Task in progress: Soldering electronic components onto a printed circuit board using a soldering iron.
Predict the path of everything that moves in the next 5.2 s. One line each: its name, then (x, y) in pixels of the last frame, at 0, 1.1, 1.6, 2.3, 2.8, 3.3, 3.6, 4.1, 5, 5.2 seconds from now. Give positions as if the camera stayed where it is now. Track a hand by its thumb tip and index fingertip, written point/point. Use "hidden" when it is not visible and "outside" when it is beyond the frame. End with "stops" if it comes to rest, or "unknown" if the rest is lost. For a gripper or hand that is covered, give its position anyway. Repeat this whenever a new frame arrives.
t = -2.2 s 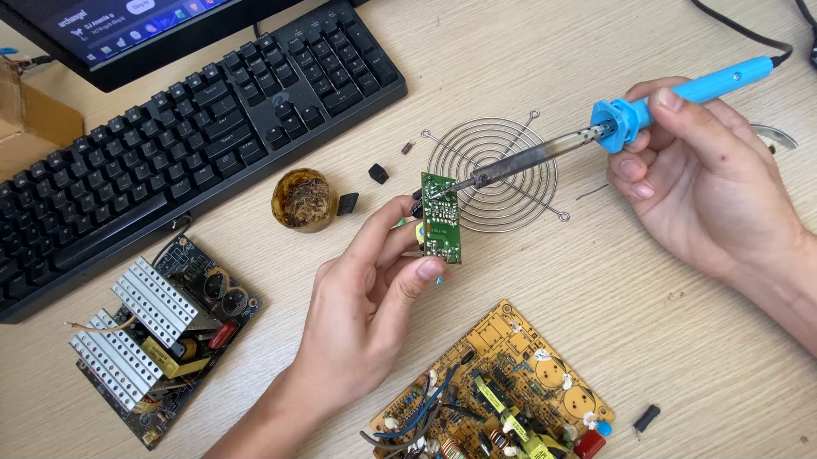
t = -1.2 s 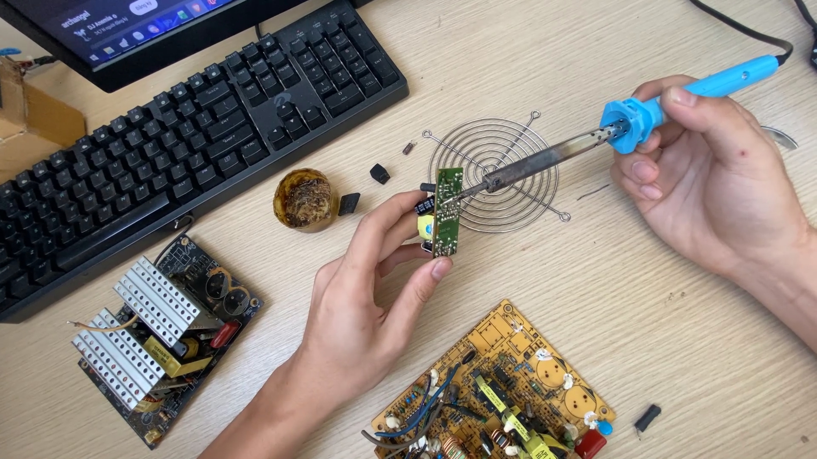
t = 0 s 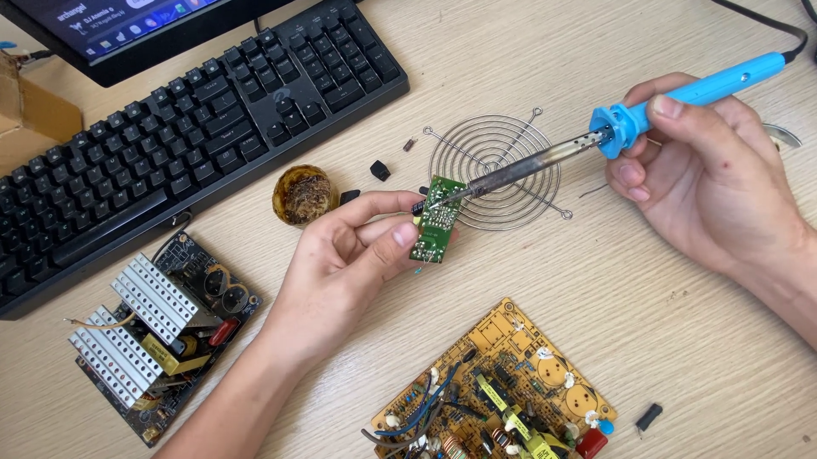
blue-handled soldering iron: (613, 131) (611, 134) (614, 131) (586, 139) (594, 138) (589, 136) (585, 144) stops
small green circuit board: (438, 219) (434, 218) (429, 208) (397, 180) (406, 171) (399, 178) stops
left hand: (414, 232)/(426, 204) (415, 234)/(413, 203) (411, 228)/(406, 194) (373, 207)/(381, 179) (385, 199)/(388, 169) (369, 200)/(382, 179) (377, 207)/(386, 180) (370, 205)/(382, 181) stops
right hand: (653, 104)/(633, 113) (649, 108)/(632, 110) (653, 111)/(634, 109) (623, 145)/(606, 119) (639, 142)/(634, 130) (637, 139)/(631, 125) (632, 148)/(629, 136) (633, 150)/(630, 136) (630, 154)/(629, 138) (631, 157)/(625, 139)

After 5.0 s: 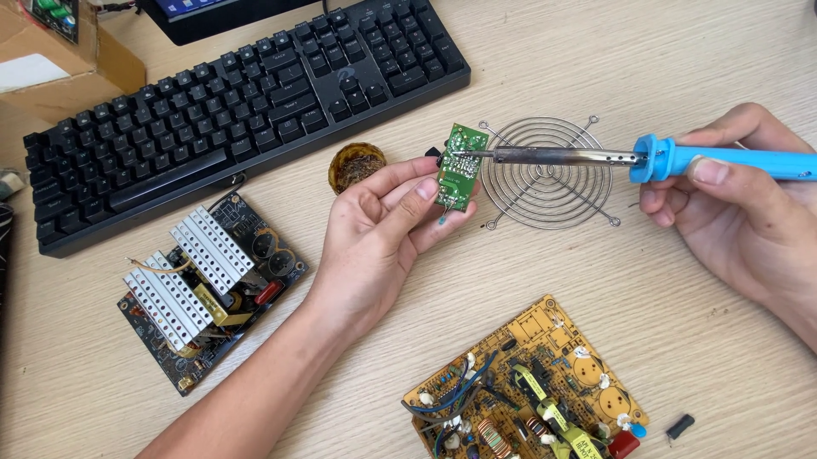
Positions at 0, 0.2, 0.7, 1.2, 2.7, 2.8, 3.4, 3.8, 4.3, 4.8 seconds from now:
left hand: (433, 186)/(439, 165) (434, 188)/(438, 164) (437, 196)/(441, 160) stops

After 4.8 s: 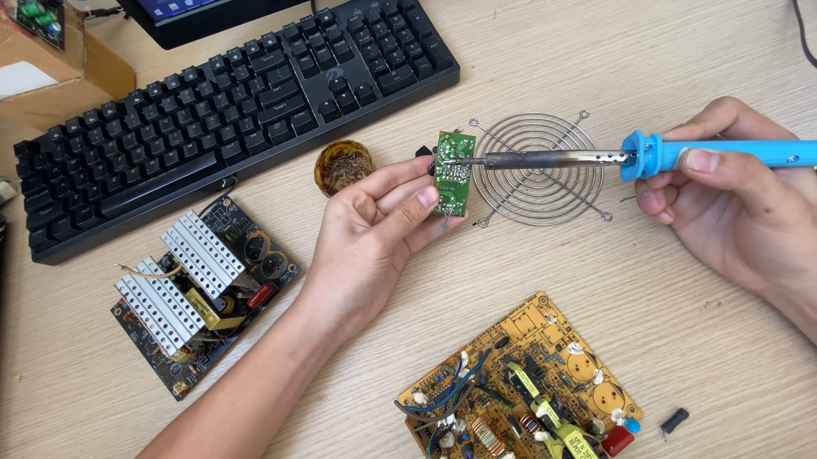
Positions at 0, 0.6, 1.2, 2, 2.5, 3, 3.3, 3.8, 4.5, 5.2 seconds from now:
blue-handled soldering iron: (638, 156) (636, 158) (640, 155) (701, 111) (715, 106) (714, 111) (716, 111) (712, 114) (724, 115) (723, 118)
small green circuit board: (453, 173) (452, 176) (457, 177) (460, 255) stops
black cylindrical capacitor: (431, 168) (430, 173) (423, 154) (423, 154) (426, 109) (451, 129) (468, 131) (466, 136) (487, 128) (490, 150)
left hand: (433, 196)/(439, 162) (437, 198)/(441, 173) (438, 201)/(417, 185) (418, 156)/(418, 144) (427, 83)/(439, 89) (446, 101)/(450, 110) (464, 122)/(459, 97) (467, 121)/(442, 106) (468, 129)/(492, 106) (469, 143)/(500, 132)
right hand: (692, 160)/(679, 156) (687, 162)/(671, 155) (693, 155)/(686, 153) (762, 100)/(750, 112) (777, 90)/(767, 95) (780, 92)/(766, 97) (780, 92)/(765, 99) (775, 96)/(761, 106) (789, 91)/(772, 102) (786, 97)/(772, 108)

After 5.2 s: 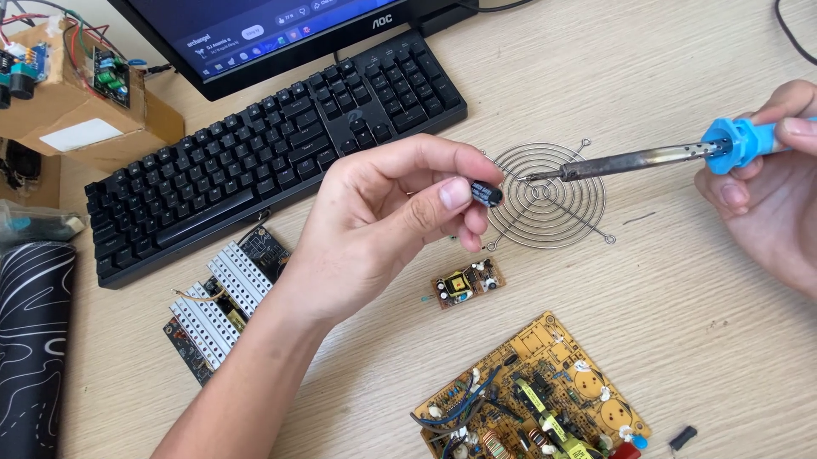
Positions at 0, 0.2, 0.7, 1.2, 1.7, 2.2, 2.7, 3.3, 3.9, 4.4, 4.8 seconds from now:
blue-handled soldering iron: (717, 148) (716, 148) (712, 148) (712, 148) (721, 157) (690, 179) (685, 179) (697, 182) (710, 149) (713, 148) (717, 146)
small green circuit board: (467, 282) (467, 282) (467, 282) (467, 282) (467, 282) (467, 282) (467, 282) (467, 282) (467, 282) (468, 276) (519, 241)
black cylindrical capacitor: (486, 194) (466, 177) (456, 189) (446, 200) (437, 211) (457, 211) (464, 214) (449, 214) hidden hidden hidden
left hand: (467, 190)/(495, 178) (453, 176)/(466, 171) (414, 233)/(421, 240) (409, 227)/(396, 244) (427, 210)/(446, 203) (449, 215)/(464, 201) (454, 216)/(470, 205) (439, 215)/(457, 203) (410, 244)/(423, 258) (442, 287)/(441, 271) (452, 231)/(464, 242)
right hand: (775, 128)/(762, 138) (776, 127)/(762, 135) (770, 126)/(756, 135) (769, 128)/(758, 134) (789, 130)/(774, 130) (763, 165)/(743, 157) (752, 168)/(738, 159) (764, 158)/(744, 163) (767, 124)/(752, 138) (768, 123)/(755, 136) (774, 120)/(759, 140)

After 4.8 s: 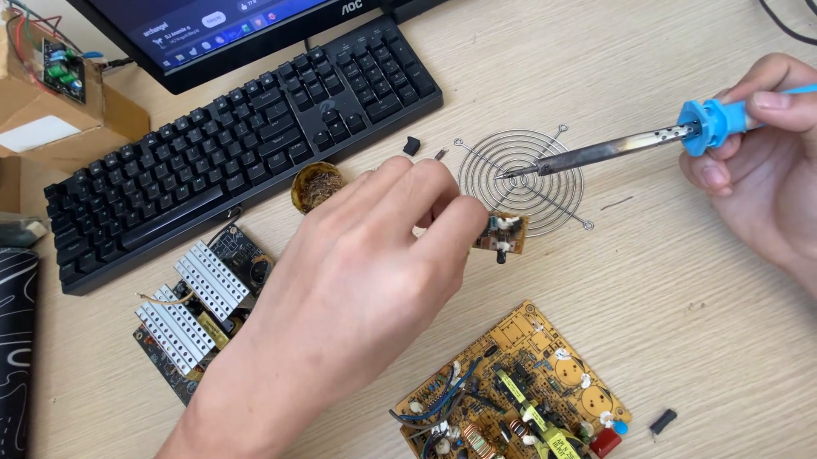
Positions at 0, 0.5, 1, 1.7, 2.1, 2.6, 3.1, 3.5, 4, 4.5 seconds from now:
blue-handled soldering iron: (693, 129) (692, 130) (688, 133) (691, 129) (691, 123) (686, 123) (685, 118) (680, 114) (685, 115) (682, 121)
small green circuit board: (492, 232) (503, 235) (388, 219) hidden hidden (370, 269) stops
black cylindrical capacitor: hidden hidden (401, 245) (405, 221) (408, 205) (375, 190) (397, 175) (414, 164) (457, 38) (436, 18)
left hand: (426, 223)/(438, 235) (473, 211)/(468, 228) (378, 241)/(351, 230) (413, 223)/(402, 234) (422, 213)/(410, 221) (375, 169)/(388, 189) (412, 205)/(415, 196) (413, 180)/(421, 140) (427, 73)/(451, 41) (400, 78)/(408, 60)
right hand: (749, 101)/(734, 121) (745, 101)/(731, 121) (739, 107)/(726, 123) (743, 100)/(731, 119) (746, 99)/(733, 116) (737, 100)/(731, 115) (733, 93)/(727, 113) (725, 92)/(726, 108) (728, 90)/(731, 109) (718, 97)/(722, 118)

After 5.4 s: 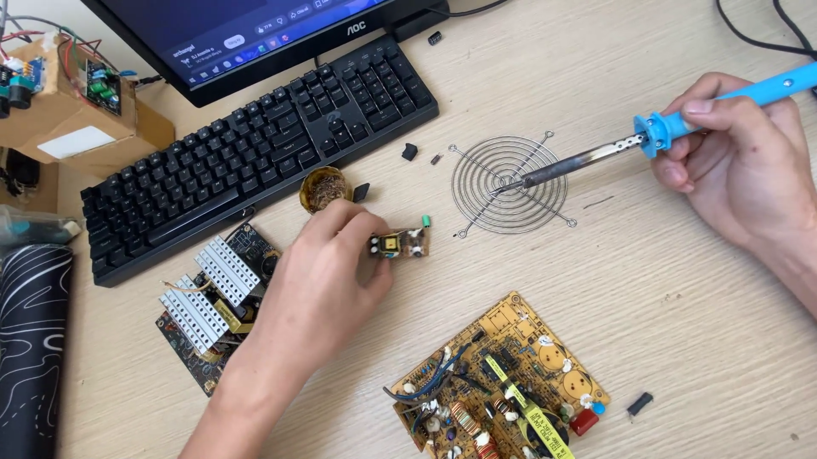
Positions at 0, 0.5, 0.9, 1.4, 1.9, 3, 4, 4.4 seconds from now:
blue-handled soldering iron: (651, 135) (650, 136) (650, 137) (651, 137) (651, 136) (726, 138) (707, 157) (692, 158)
small green circuit board: (397, 244) (451, 246) (477, 281) (475, 324) (476, 334) (451, 295) (457, 296) (447, 275)
left hand: (383, 261)/(381, 239) (435, 263)/(434, 237) (472, 301)/(474, 275) (491, 321)/(482, 300) (496, 330)/(488, 300) (473, 306)/(457, 279) (456, 296)/(473, 263) (452, 278)/(450, 247)
right hand: (686, 104)/(679, 127) (688, 108)/(678, 128) (688, 110)/(678, 127) (691, 108)/(688, 129) (691, 107)/(691, 129) (749, 154)/(759, 96) (760, 106)/(729, 126) (739, 114)/(718, 131)

